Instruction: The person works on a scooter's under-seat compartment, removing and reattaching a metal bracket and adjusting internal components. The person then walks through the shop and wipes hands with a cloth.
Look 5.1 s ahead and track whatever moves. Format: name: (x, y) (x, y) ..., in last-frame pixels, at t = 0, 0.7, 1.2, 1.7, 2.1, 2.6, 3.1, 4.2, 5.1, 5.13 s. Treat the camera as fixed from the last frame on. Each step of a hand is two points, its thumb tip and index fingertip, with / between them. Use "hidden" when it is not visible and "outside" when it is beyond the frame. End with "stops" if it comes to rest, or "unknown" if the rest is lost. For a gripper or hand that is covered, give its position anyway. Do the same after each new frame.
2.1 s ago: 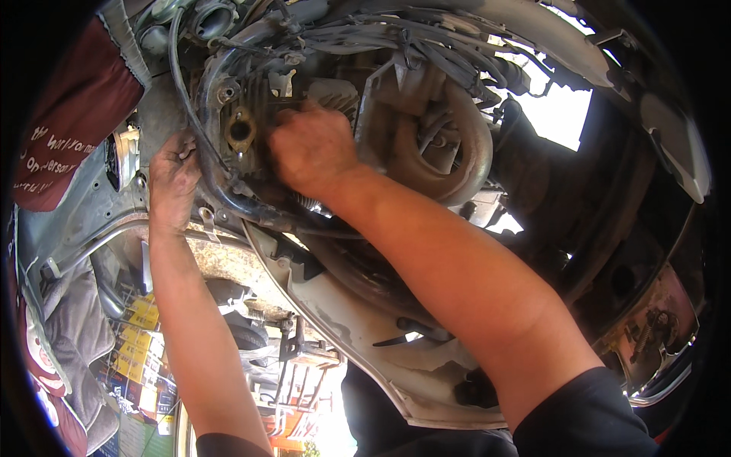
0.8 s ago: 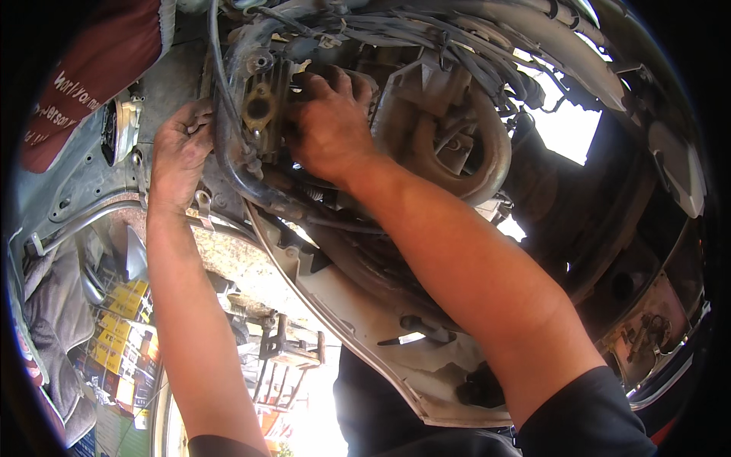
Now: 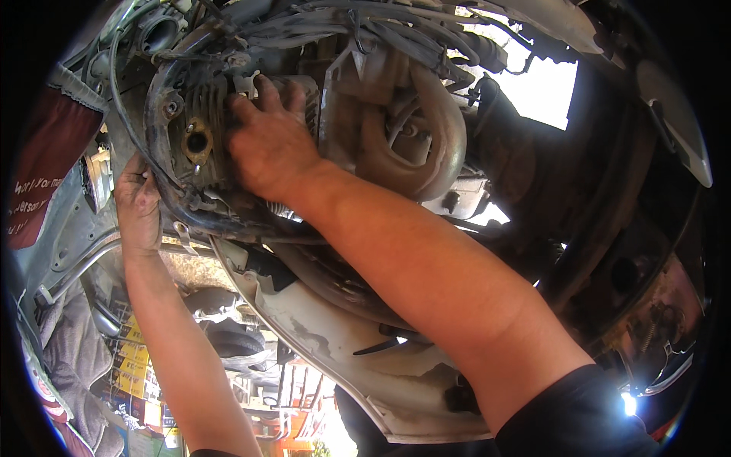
gray finned metal engine part: (286, 101) (287, 101) (288, 99) (289, 98) (290, 96) (304, 95) (309, 79) (289, 97) hidden hidden
left hand: (152, 166)/(163, 145) (164, 158)/(168, 139) (170, 158)/(173, 141) (172, 159)/(175, 142) (168, 158)/(173, 138) (157, 164)/(166, 142) (168, 163)/(169, 143) (173, 152)/(177, 133) stops
right hand: (241, 158)/(237, 146) (250, 153)/(242, 143) (254, 152)/(249, 141) (256, 153)/(248, 139) (261, 152)/(256, 143) (271, 149)/(261, 126) (278, 121)/(271, 97) (283, 148)/(274, 131) (271, 130)/(275, 126) (272, 129)/(275, 124)

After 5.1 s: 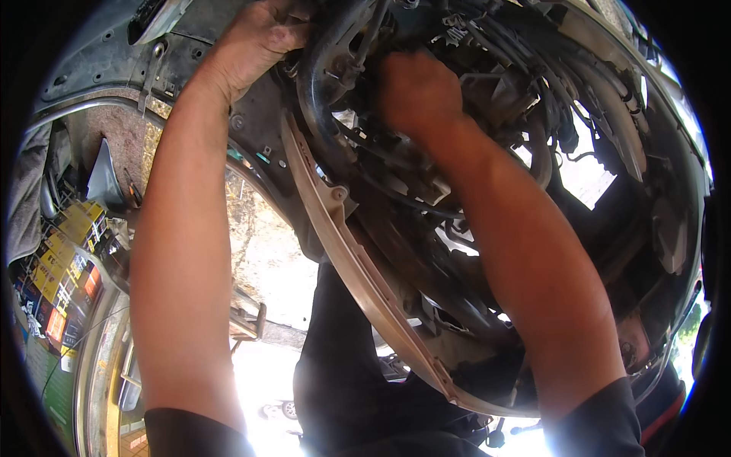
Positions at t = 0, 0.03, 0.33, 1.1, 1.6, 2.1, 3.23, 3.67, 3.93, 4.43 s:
left hand: (299, 34)/(309, 17) (299, 33)/(309, 17) (296, 40)/(304, 22) (293, 37)/(303, 15) (312, 34)/(316, 13) (207, 102)/(206, 98) (204, 328)/(202, 320) (244, 361)/(241, 353) (231, 359)/(228, 351) (176, 352)/(177, 349)
right hand: (390, 81)/(386, 80) (391, 81)/(387, 79) (390, 79)/(387, 79) (390, 83)/(388, 80) (417, 80)/(411, 64) (547, 86)/(537, 60) outside (436, 401)/(440, 393) (439, 397)/(441, 392) (344, 418)/(349, 409)

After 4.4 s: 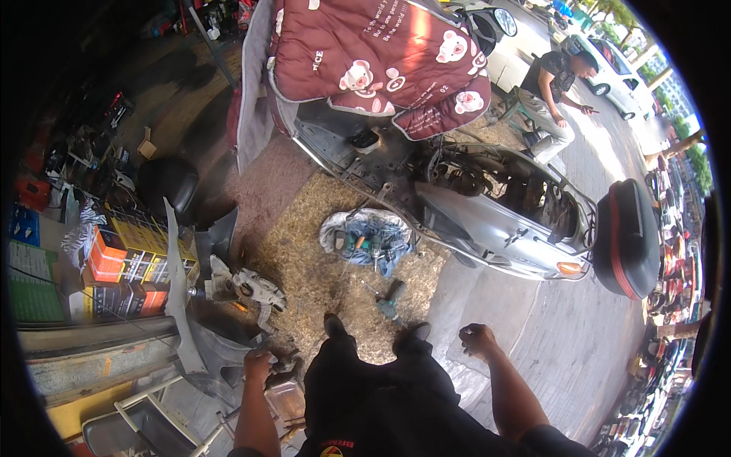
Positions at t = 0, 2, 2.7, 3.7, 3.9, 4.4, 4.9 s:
left hand: (268, 353)/(269, 354) (223, 322)/(222, 324) (223, 319)/(224, 322) (203, 264)/(207, 273) (184, 263)/(188, 272) (207, 299)/(213, 303) (245, 232)/(257, 233)
right hand: (461, 334)/(461, 336) (414, 348)/(415, 350) (375, 222)/(380, 225) (224, 181)/(224, 181) (188, 161)/(190, 164) (129, 183)/(131, 186) (88, 233)/(86, 235)

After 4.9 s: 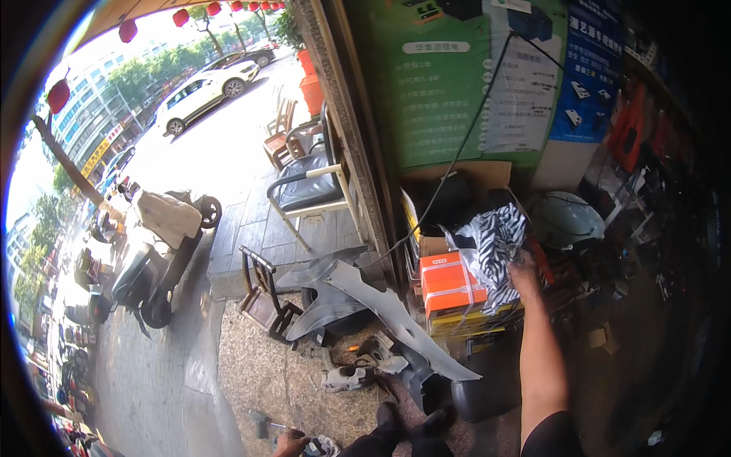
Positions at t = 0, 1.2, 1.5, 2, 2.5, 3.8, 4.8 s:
left hand: (309, 439)/(305, 441) (339, 444)/(333, 443) (329, 442)/(328, 441) (331, 446)/(330, 444) outside (338, 454)/(338, 455) (381, 383)/(380, 381)
right hand: (508, 263)/(514, 252) (527, 280)/(527, 279) (527, 300)/(527, 304) (554, 263)/(549, 269) (494, 279)/(499, 259) (500, 404)/(501, 404) (527, 456)/outside

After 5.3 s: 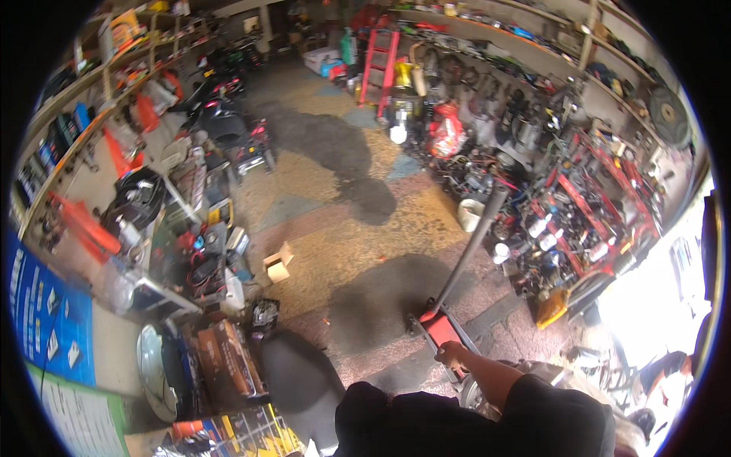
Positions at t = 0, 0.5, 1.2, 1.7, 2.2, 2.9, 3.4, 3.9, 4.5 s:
left hand: (277, 423)/(278, 422) (284, 365)/(287, 365) (278, 253)/(281, 258) (283, 230)/(288, 238) (307, 157)/(306, 159) (309, 133)/(309, 134) (304, 85)/(303, 86) (317, 83)/(317, 86) (326, 73)/(325, 75)
right hand: (434, 358)/(437, 359) (450, 364)/(446, 360) (403, 274)/(403, 272) (408, 196)/(409, 196) (424, 177)/(425, 180) (377, 84)/(379, 86) (365, 79)/(366, 81) (364, 83)/(364, 84) (370, 73)/(372, 76)

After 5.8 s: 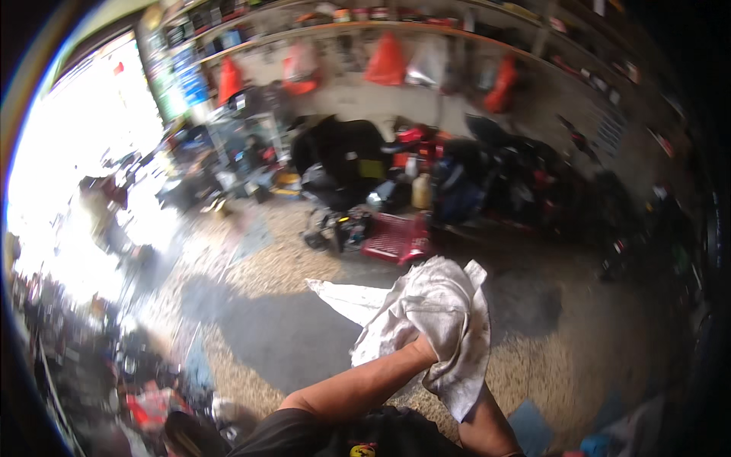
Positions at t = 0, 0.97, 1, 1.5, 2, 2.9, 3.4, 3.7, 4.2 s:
white cloth rag: (434, 318) (271, 248) (266, 244) (195, 210) (175, 196) (175, 175) (148, 162) (156, 166) (146, 165)
left hand: (463, 330)/(462, 319) (267, 246)/(267, 232) (264, 244)/(261, 230) (206, 205)/(202, 203) (173, 192)/(171, 188) (183, 185)/(184, 185) (142, 184)/(149, 175) (159, 174)/(160, 177) (145, 169)/(152, 167)
right hand: (446, 327)/(445, 317) (248, 227)/(252, 223) (243, 225)/(247, 220) (188, 205)/(187, 205) (198, 193)/(192, 182) (173, 159)/(173, 160) (144, 161)/(146, 170) (141, 171)/(143, 173) (148, 158)/(147, 162)

